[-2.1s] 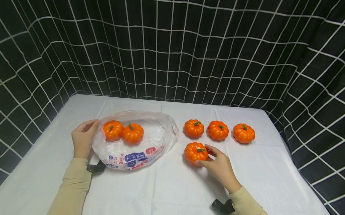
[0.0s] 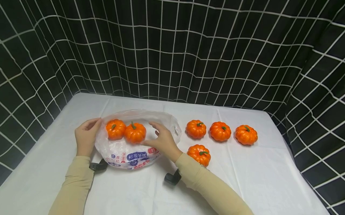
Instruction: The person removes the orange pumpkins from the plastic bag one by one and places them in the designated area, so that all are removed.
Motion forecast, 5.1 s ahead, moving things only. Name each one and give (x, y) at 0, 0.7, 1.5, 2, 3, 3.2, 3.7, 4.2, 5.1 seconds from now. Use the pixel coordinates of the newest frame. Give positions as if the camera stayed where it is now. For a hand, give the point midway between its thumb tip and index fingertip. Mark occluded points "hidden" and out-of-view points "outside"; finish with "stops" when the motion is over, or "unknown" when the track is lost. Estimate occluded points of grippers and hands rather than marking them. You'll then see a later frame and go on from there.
small orange pumpkin: (135, 133) (135, 132) (140, 133) (153, 133) (184, 134) (193, 133) (213, 138) (226, 148) (226, 155)
right hand: (155, 129) (147, 128) (152, 129) (164, 129) (193, 131) (201, 130) (220, 134) (232, 143) unknown

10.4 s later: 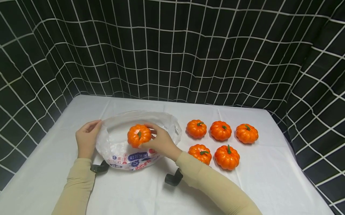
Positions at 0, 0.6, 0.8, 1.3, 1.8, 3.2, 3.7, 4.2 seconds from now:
small orange pumpkin: (139, 136) (163, 140) (171, 141) (192, 139) (217, 139) (256, 152) (256, 156) (256, 158)
right hand: (152, 132) (175, 135) (182, 137) (202, 136) (225, 135) (261, 148) (261, 150) (261, 152)

